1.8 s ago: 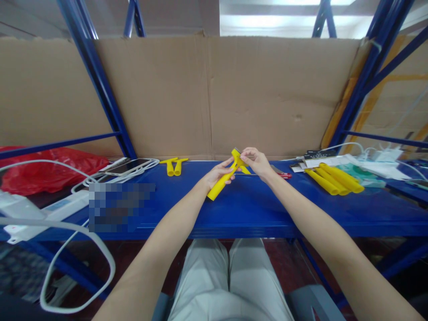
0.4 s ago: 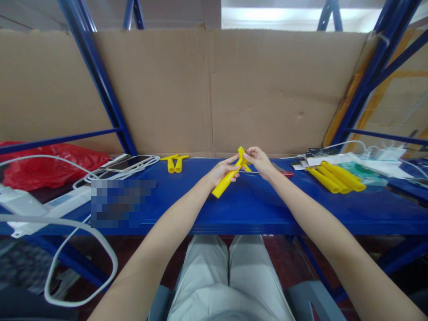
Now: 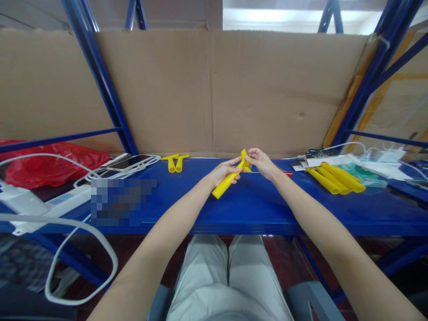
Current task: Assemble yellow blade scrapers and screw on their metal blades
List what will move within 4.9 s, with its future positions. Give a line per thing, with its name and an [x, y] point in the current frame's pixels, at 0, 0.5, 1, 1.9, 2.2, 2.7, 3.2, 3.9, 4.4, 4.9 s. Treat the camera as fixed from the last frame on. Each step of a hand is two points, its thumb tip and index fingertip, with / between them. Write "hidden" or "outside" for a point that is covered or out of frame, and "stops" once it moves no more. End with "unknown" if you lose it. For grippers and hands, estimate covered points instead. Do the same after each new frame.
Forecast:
yellow plastic scraper: [231, 177] [230, 176] [217, 173] stops
red-handled screwdriver: [281, 173] [281, 173] [281, 173] [267, 174] [264, 167] [263, 161] stops
left hand: [240, 170]/[242, 155] [239, 167]/[239, 153] [223, 164]/[219, 155] stops
right hand: [244, 157]/[248, 153] [241, 155]/[244, 155] [276, 172]/[275, 171] [276, 177]/[274, 175] [273, 169]/[271, 168] [269, 164]/[271, 162] stops

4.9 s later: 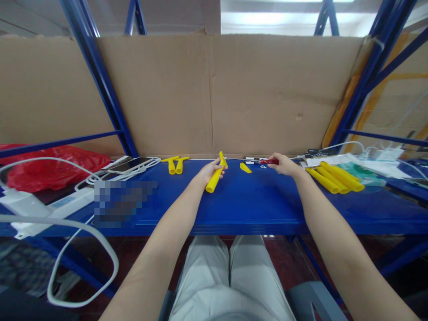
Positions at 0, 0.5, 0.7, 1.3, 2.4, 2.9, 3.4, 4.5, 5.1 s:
red-handled screwdriver: [262, 161] [263, 160] [262, 160] [259, 159] [252, 165] [252, 165] [250, 168] stops
right hand: [268, 165]/[269, 163] [268, 164]/[269, 162] [268, 164]/[269, 162] [267, 161]/[265, 160] [257, 170]/[258, 168] [254, 168]/[259, 171] [251, 170]/[257, 174] stops

